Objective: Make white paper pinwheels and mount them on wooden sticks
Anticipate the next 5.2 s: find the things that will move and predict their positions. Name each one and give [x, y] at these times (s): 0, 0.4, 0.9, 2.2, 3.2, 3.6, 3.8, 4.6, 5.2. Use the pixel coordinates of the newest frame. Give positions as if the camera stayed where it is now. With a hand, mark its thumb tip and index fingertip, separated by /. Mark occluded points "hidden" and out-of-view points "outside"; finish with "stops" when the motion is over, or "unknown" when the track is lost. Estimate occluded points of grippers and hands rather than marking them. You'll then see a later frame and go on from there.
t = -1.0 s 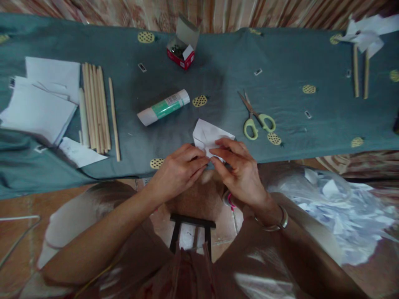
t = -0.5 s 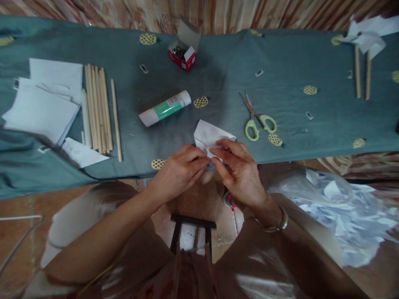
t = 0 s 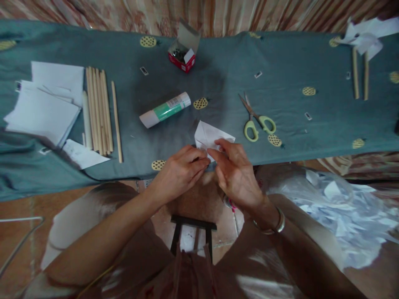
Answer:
left hand: [207, 166]/[209, 166] [207, 165]/[210, 164] [196, 151]/[201, 149] [203, 168]/[203, 169] [207, 170]/[209, 166] stops
right hand: [217, 162]/[206, 153] [211, 161]/[201, 152] [231, 153]/[222, 138] [224, 166]/[218, 165] [214, 156]/[212, 156] [215, 156]/[212, 154] [215, 156]/[211, 154] [217, 159]/[206, 153] [212, 160]/[202, 153]

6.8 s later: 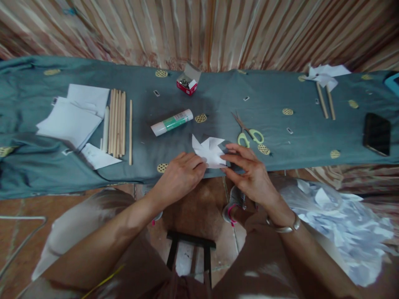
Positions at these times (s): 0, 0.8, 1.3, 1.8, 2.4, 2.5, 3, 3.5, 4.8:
left hand: [204, 169]/[203, 169] [207, 174]/[211, 171] [207, 173]/[211, 171] [209, 174]/[211, 172] [209, 174]/[211, 171] [209, 173]/[211, 171] [208, 174]/[211, 172] [208, 172]/[212, 169] [207, 170]/[212, 167]
right hand: [225, 167]/[219, 160] [216, 161]/[214, 162] [217, 160]/[214, 158] [218, 163]/[212, 162] [219, 162]/[210, 158] [220, 163]/[209, 158] [213, 163]/[204, 160] [223, 163]/[210, 156] [222, 158]/[224, 138]

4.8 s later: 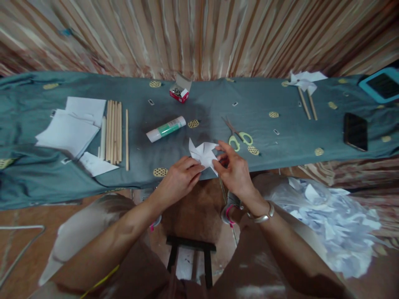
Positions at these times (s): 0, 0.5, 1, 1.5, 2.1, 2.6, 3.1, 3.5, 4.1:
white paper pinwheel: [204, 155] [205, 143] [196, 144] [196, 147] [196, 147] [192, 140] [177, 130] [171, 126] [170, 125]
left hand: [201, 172]/[205, 169] [199, 157]/[181, 124] [198, 148]/[194, 146] [198, 148]/[194, 147] [199, 149]/[195, 149] [192, 142]/[191, 142] [178, 132]/[177, 132] [170, 129]/[171, 129] [170, 126]/[170, 128]
right hand: [214, 160]/[216, 142] [217, 148]/[224, 131] [208, 150]/[215, 126] [203, 148]/[210, 130] [195, 146]/[202, 133] [196, 137]/[200, 131] [189, 94]/[187, 94] [177, 91]/[177, 97] [176, 90]/[176, 94]

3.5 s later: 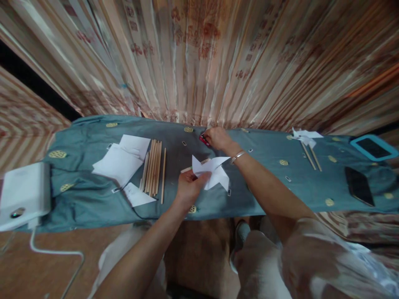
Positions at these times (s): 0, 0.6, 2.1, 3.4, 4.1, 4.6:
white paper pinwheel: [211, 171] [212, 171] [212, 169] [218, 169] [229, 176] [234, 180]
small metal thumbtack: hidden hidden hidden [233, 180] [241, 191] [237, 190]
left hand: [212, 174]/[210, 172] [213, 173]/[210, 172] [214, 171]/[209, 168] [220, 171]/[214, 170] [231, 179]/[227, 179] [237, 184]/[232, 182]
right hand: [209, 138]/[206, 140] [207, 136]/[206, 138] [232, 179]/[226, 175] [233, 181]/[229, 182] [243, 193]/[241, 192] [240, 191]/[238, 192]

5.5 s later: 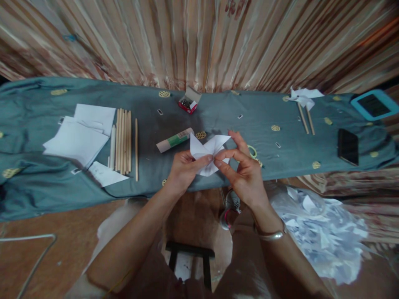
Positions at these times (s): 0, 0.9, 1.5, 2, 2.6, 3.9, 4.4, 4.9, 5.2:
left hand: [216, 158]/[210, 159] [215, 158]/[209, 160] [217, 163]/[212, 158] [217, 164]/[211, 161] [215, 163]/[210, 161] [214, 159]/[209, 161] [211, 158]/[206, 158] [211, 161]/[206, 158] [190, 152]/[191, 149]
right hand: [216, 161]/[216, 161] [216, 161]/[216, 163] [216, 163]/[216, 164] [216, 162]/[219, 156] [215, 162]/[234, 132] [212, 159]/[223, 139] [211, 160]/[221, 141] [208, 159]/[217, 144] [208, 160]/[217, 144]

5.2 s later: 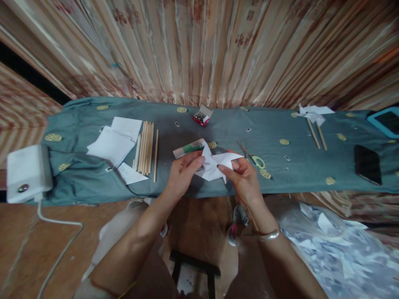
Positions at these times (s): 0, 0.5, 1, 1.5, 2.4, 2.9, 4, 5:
white paper pinwheel: [216, 164] [225, 164] [234, 170] [229, 181] [233, 183] [234, 183] [224, 173] [223, 175]
wooden stick: [156, 156] [156, 156] [156, 155] [212, 180] [220, 188] [221, 189] [212, 207] [213, 208]
small metal thumbtack: [218, 165] [226, 165] [236, 171] hidden hidden hidden [225, 171] hidden
left hand: [204, 157]/[204, 156] [159, 153]/[160, 144] [159, 149]/[160, 146] [217, 184]/[213, 184] [222, 189]/[215, 199] [222, 189]/[215, 201] [224, 195]/[220, 194] [221, 199]/[220, 196]
right hand: [219, 165]/[227, 152] [230, 165]/[234, 149] [239, 171]/[243, 156] [236, 185]/[239, 171] [251, 182]/[262, 160] [251, 183]/[265, 158] [224, 171]/[229, 170] [221, 178]/[224, 169]

